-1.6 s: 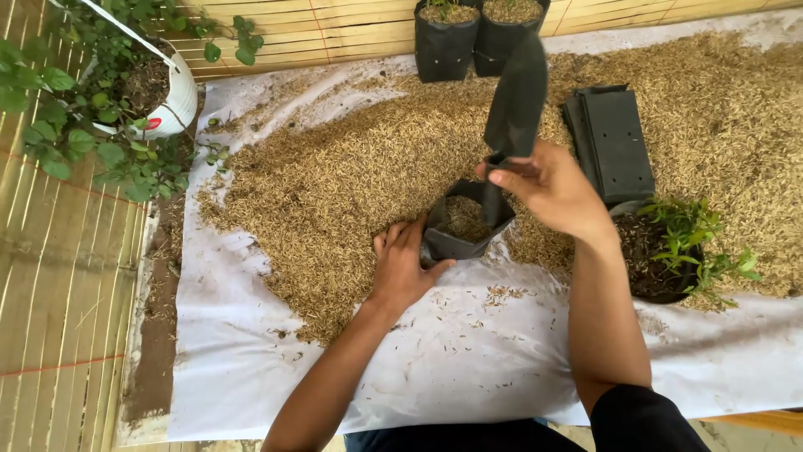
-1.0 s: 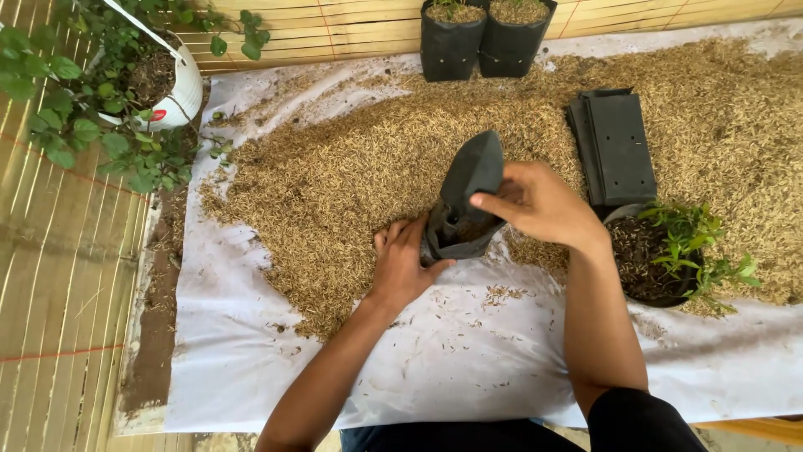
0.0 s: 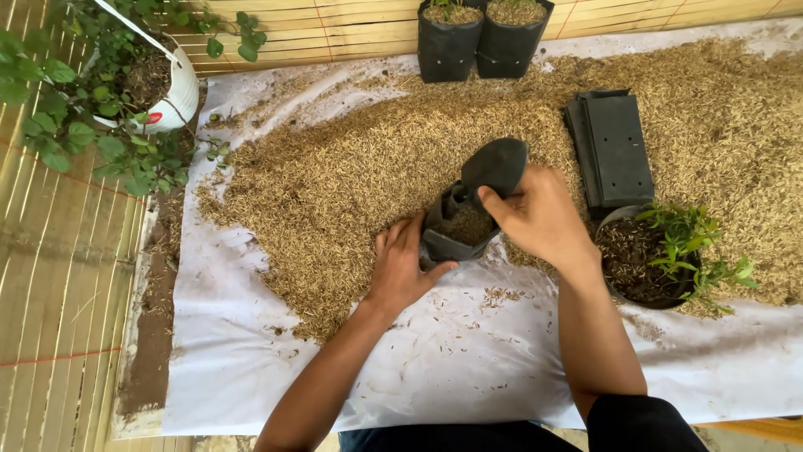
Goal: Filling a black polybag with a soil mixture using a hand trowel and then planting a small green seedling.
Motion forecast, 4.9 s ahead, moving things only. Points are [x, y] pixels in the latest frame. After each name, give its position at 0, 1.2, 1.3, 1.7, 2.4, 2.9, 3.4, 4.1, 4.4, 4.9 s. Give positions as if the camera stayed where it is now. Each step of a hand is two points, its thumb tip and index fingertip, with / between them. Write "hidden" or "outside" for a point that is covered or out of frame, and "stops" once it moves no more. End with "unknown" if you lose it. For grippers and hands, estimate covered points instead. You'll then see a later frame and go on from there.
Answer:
black hand trowel: [486, 178] [483, 177] [476, 176] [478, 169] [487, 168] [500, 158] [490, 160] [476, 168] [473, 169] [485, 162]
right hand: [489, 188]/[476, 185] [477, 194]/[477, 206] [471, 190]/[474, 201] [475, 177]/[469, 187] [478, 183]/[478, 195] [496, 165]/[490, 177] [482, 168]/[479, 181] [476, 183]/[478, 201] [466, 184]/[474, 204] [478, 171]/[474, 182]

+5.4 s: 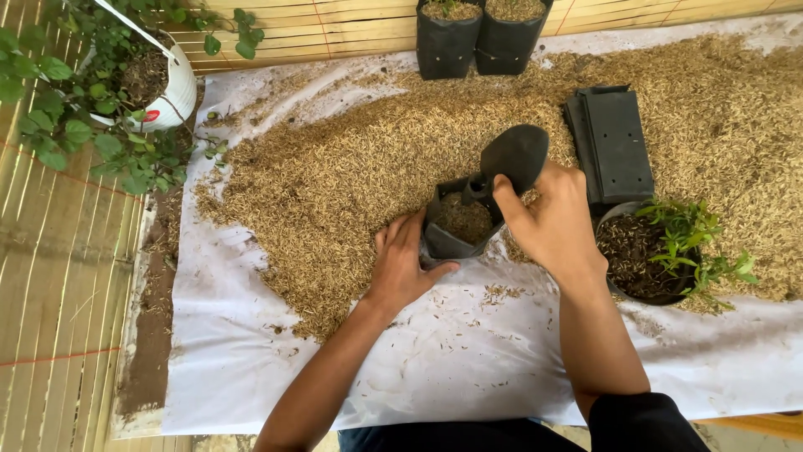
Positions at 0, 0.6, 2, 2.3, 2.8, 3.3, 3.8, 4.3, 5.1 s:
black hand trowel: [507, 166] [493, 170] [493, 169] [472, 177] [472, 179] [489, 167] [484, 166] [476, 181] [498, 170]
left hand: [458, 268]/[427, 209] [453, 189]/[461, 177] [448, 245]/[443, 227] [467, 252]/[406, 190] [461, 270]/[405, 196] [455, 270]/[410, 196] [455, 266]/[413, 195] stops
right hand: [499, 181]/[503, 198] [493, 182]/[500, 205] [486, 183]/[494, 206] [467, 193]/[477, 213] [473, 199]/[481, 215] [485, 181]/[492, 200] [484, 179]/[480, 191] [477, 194]/[470, 204] [498, 186]/[489, 196]

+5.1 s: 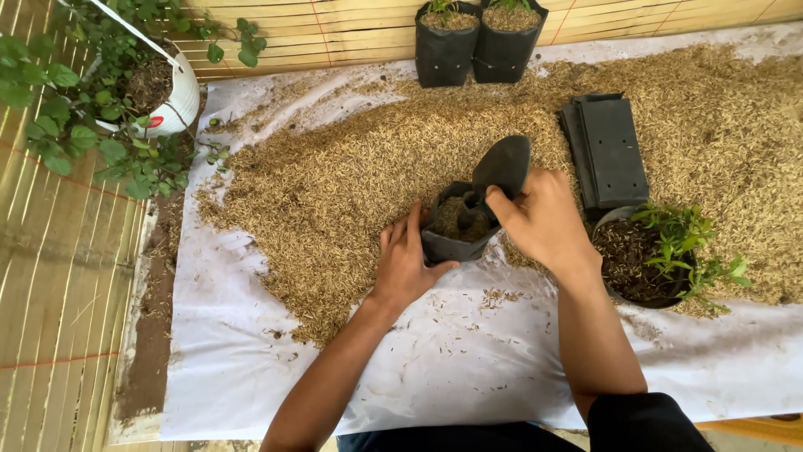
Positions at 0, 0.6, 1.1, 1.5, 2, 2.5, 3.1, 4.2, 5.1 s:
black hand trowel: [497, 173] [487, 169] [501, 161] [474, 174] [483, 169] [523, 158] [524, 254] [528, 197] [528, 132]
right hand: [497, 189]/[488, 199] [488, 184]/[482, 192] [497, 167]/[493, 184] [466, 190]/[475, 208] [479, 179]/[482, 204] [482, 175]/[471, 163] [545, 285]/[551, 264] [540, 213]/[559, 209] [481, 178]/[474, 153]

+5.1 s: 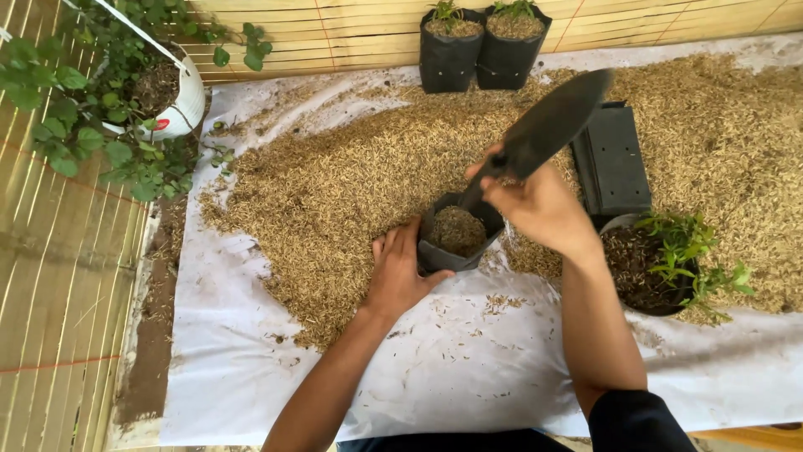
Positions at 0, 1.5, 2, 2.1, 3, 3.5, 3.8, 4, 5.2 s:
black hand trowel: [533, 141] [498, 189] [484, 188] [474, 196] [468, 194] [496, 178] [467, 188] [458, 197] [493, 198]
left hand: [452, 276]/[419, 216] [453, 274]/[420, 220] [455, 277]/[412, 212] [455, 278]/[412, 209] [455, 270]/[455, 240] [444, 261]/[447, 233] [434, 252]/[443, 239] [436, 253]/[443, 235] [454, 276]/[420, 218]
right hand: [486, 185]/[479, 161] [495, 203]/[487, 188] [483, 186]/[482, 174] [477, 199]/[475, 188] [467, 200]/[470, 213] [492, 178]/[498, 192] [469, 188]/[474, 199] [455, 202]/[463, 215] [490, 204]/[485, 208]

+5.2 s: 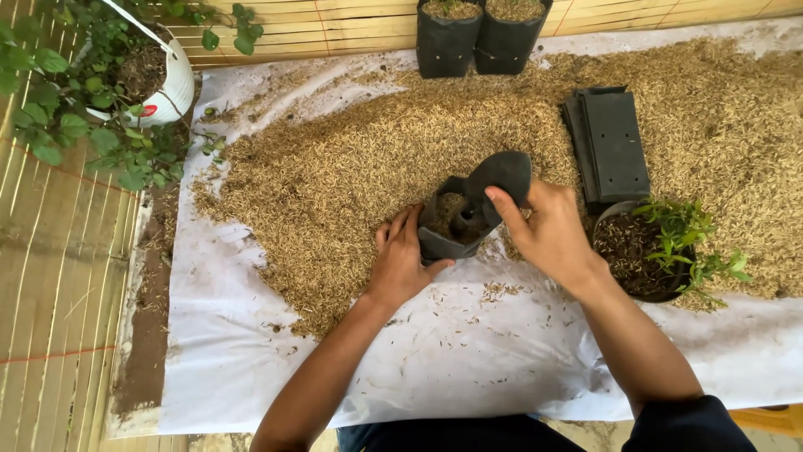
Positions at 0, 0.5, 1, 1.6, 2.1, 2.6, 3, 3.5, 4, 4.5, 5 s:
black hand trowel: [493, 183] [476, 177] [461, 165] [520, 166] [479, 160] [469, 188] [520, 192] [482, 172] [511, 167] [583, 137] [546, 208]
right hand: [490, 189]/[485, 194] [473, 180]/[473, 184] [458, 167]/[454, 172] [518, 163]/[510, 171] [477, 159]/[477, 160] [463, 190]/[473, 204] [512, 193]/[514, 205] [475, 172]/[477, 184] [504, 168]/[500, 184] [544, 169]/[554, 161] [577, 227]/[586, 211]

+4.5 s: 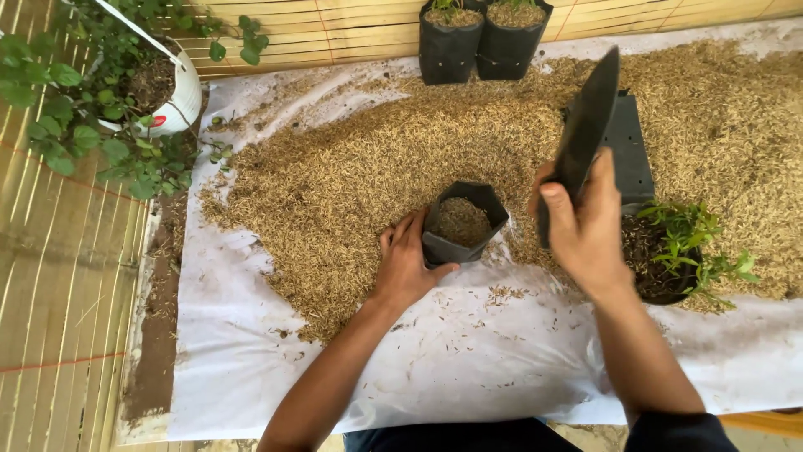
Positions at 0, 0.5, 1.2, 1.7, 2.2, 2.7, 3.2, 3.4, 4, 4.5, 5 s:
black hand trowel: [581, 141] [548, 211] [518, 175] [499, 182] [536, 163] [535, 175] [513, 255] [482, 229] [536, 190] [511, 220] [538, 192]
open black polybag with soil: [462, 223] [464, 225] [466, 228] [470, 234] [470, 230] [470, 232] [438, 250] [426, 255] [452, 223] stops
left hand: [457, 269]/[423, 209] [458, 272]/[429, 213] [455, 274]/[432, 218] [460, 280]/[439, 223] [459, 271]/[436, 221] [463, 279]/[429, 214] [430, 289]/[410, 230] [423, 297]/[401, 239] [464, 276]/[421, 206] [435, 207]/[437, 199] [430, 204]/[437, 198]
right hand: [543, 173]/[553, 164] [579, 230]/[587, 214] [539, 187]/[530, 166] [510, 200]/[504, 182] [555, 179]/[553, 161] [588, 186]/[590, 169] [558, 271]/[539, 252] [500, 248]/[494, 228] [556, 213]/[566, 193] [536, 240]/[535, 219] [567, 207]/[569, 186]

